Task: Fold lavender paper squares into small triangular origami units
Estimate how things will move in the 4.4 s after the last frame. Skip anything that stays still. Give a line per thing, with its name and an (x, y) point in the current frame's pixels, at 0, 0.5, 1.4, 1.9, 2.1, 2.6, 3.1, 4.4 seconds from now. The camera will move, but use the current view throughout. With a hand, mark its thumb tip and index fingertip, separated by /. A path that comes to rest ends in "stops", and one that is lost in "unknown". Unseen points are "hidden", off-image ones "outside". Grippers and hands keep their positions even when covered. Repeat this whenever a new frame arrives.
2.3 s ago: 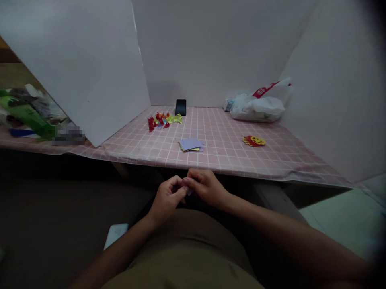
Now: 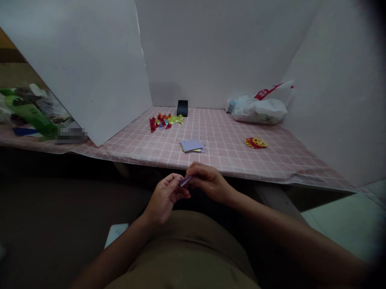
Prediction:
small folded lavender paper: (185, 181) (183, 177) (184, 177) (187, 179) (186, 177) (190, 150) (193, 145) (192, 150)
left hand: (181, 177)/(183, 181) (181, 176)/(180, 170) (187, 180)/(186, 183) (188, 181)/(188, 181) (187, 179)/(188, 182) (190, 152)/(191, 153) (194, 146)/(195, 148) (189, 150)/(194, 153)
right hand: (187, 180)/(186, 183) (185, 183)/(185, 183) (185, 179)/(188, 181) (190, 177)/(193, 179) (190, 177)/(191, 179) (191, 150)/(191, 153) (194, 144)/(195, 148) (194, 149)/(194, 153)

